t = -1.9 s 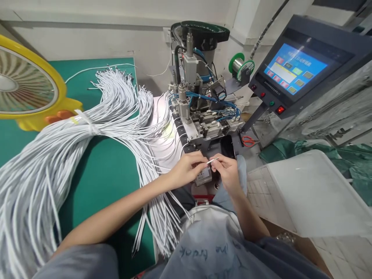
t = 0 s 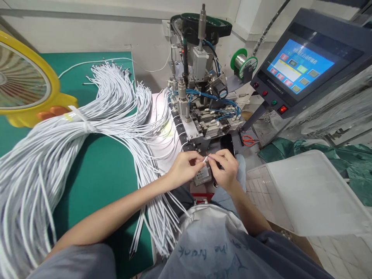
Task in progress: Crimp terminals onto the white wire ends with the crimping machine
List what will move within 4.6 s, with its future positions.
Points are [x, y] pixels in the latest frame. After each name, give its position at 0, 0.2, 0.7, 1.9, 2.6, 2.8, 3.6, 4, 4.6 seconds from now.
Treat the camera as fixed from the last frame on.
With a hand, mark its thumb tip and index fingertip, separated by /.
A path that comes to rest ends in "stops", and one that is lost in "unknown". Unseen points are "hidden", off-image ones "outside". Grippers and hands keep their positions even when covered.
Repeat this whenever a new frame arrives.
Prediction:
white cable: [205, 160] [204, 158] [204, 158] [196, 152] stops
left hand: [204, 163]/[203, 166] [204, 161]/[203, 165] [203, 159]/[206, 162] [188, 156]/[198, 152] [189, 155]/[198, 152] [189, 155]/[198, 152] [181, 157]/[185, 160] stops
right hand: [210, 158]/[206, 158] [210, 155]/[209, 158] [208, 154]/[207, 157] [201, 150]/[200, 152] [201, 149]/[201, 151] [201, 148]/[200, 150] [199, 148]/[202, 153] [201, 150]/[201, 151] [208, 153]/[200, 149]

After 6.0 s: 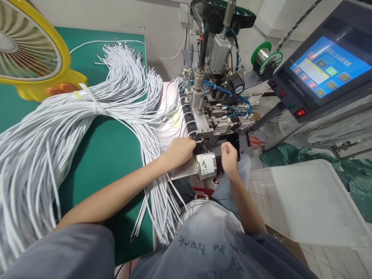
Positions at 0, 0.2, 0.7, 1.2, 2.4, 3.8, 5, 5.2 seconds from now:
white cable: [198, 142] [195, 142] [194, 132] stops
white cable: hidden [180, 192] [223, 178] [226, 165] [223, 164] [207, 145] [206, 145] [203, 145]
left hand: [189, 146]/[191, 148] [188, 143]/[191, 141] [226, 176]/[227, 170] [223, 163]/[224, 166] [222, 165]/[223, 168] [202, 148]/[202, 150] [196, 148]/[204, 146] [194, 149]/[197, 150]
right hand: [221, 146]/[219, 152] [192, 180]/[190, 185] [212, 176]/[211, 179] [231, 167]/[228, 163] [225, 160]/[219, 164] [209, 144]/[208, 146] [208, 142]/[207, 145] [207, 143]/[209, 149]

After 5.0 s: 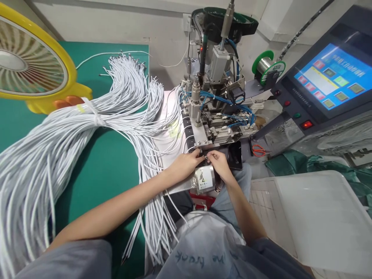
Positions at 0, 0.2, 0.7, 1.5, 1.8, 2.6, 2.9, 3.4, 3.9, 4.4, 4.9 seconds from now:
white cable: [205, 158] [203, 158] [202, 159] [191, 149] stops
white cable: hidden hidden hidden [186, 204] [218, 184] [218, 179] [218, 176] [216, 175] [215, 176] [216, 177] [213, 173]
left hand: [195, 161]/[203, 159] [193, 162]/[196, 163] [188, 164]/[189, 167] [210, 175]/[208, 173] [219, 186]/[220, 183] [218, 182]/[219, 185] [213, 179]/[219, 180] [215, 179]/[216, 181] [215, 178]/[214, 182] [215, 179]/[216, 182] [212, 175]/[212, 181]
right hand: [208, 155]/[207, 158] [207, 155]/[209, 161] [210, 154]/[208, 159] [186, 207]/[184, 212] [219, 185]/[220, 183] [221, 177]/[218, 179] [221, 176]/[219, 183] [221, 175]/[216, 184] [220, 173]/[217, 180] [219, 172]/[217, 179] [219, 170]/[217, 167]

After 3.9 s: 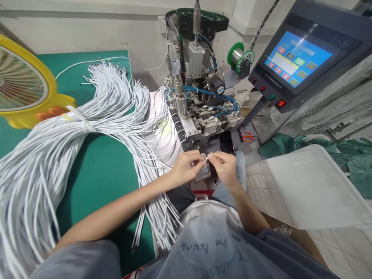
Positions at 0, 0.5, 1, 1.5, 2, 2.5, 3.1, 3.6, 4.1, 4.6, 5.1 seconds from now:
white cable: [206, 160] [206, 161] [204, 158] [204, 156] [203, 156] [197, 148] [197, 148] [196, 149] [194, 149] [188, 147] [180, 144]
bunch of white cables: [156, 119] [156, 119] [156, 119] [156, 119] [156, 119] [156, 119] [156, 119] [156, 119] [156, 119] [156, 119] [144, 126]
left hand: [206, 161]/[206, 165] [206, 162]/[208, 165] [203, 160]/[204, 165] [201, 157]/[205, 159] [201, 158]/[205, 160] [191, 152]/[196, 151] [189, 152]/[197, 150] [188, 153]/[196, 149] [181, 155]/[184, 159] [179, 156]/[182, 156] [145, 132]/[146, 124]
right hand: [209, 156]/[208, 163] [209, 156]/[208, 163] [208, 154]/[206, 152] [210, 152]/[207, 154] [207, 151]/[206, 155] [199, 147]/[200, 149] [197, 147]/[199, 149] [197, 145]/[199, 148] [201, 144]/[203, 150] unknown

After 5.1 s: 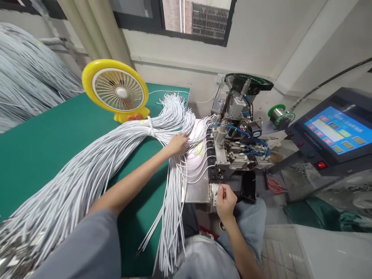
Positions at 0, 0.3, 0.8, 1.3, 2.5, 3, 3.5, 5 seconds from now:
bunch of white cables: [187, 140] [193, 134] [194, 123] [191, 118] [188, 122] [186, 124] [191, 127] [192, 127]
left hand: [187, 145]/[189, 140] [196, 139]/[195, 135] [199, 124]/[198, 119] [199, 121]/[197, 116] [189, 131]/[191, 132] [184, 138]/[190, 132] [188, 137]/[193, 132] [235, 208]/[231, 208]
right hand: [221, 186]/[217, 189] [219, 187]/[216, 190] [218, 187]/[216, 191] [218, 187]/[214, 192] [216, 184]/[213, 187] [218, 185]/[214, 188] [220, 188]/[216, 192] [241, 198]/[231, 193]

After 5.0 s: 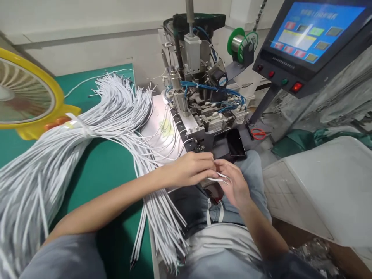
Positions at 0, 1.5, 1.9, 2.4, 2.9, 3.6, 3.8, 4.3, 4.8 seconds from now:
white cable: [216, 179] [201, 153] [202, 148] [203, 147] [202, 147] [202, 147] [202, 148] [195, 150] [185, 136]
white cable: hidden [182, 203] [182, 203] [182, 203] [182, 203] [182, 203] [182, 203] [182, 203] [195, 185]
left hand: [218, 177]/[216, 178] [199, 153]/[200, 157] [192, 148]/[197, 150] [196, 151]/[199, 155] [192, 152]/[198, 151] [190, 153]/[199, 150] [190, 153]/[198, 149] [182, 152]/[184, 157] [199, 156]/[200, 155]
right hand: [223, 162]/[212, 162] [202, 147]/[200, 155] [205, 146]/[211, 158] [206, 144]/[203, 148] [202, 144]/[204, 148] [202, 143]/[203, 146] [201, 144]/[204, 147] [212, 146]/[213, 154] [196, 189]/[196, 196]

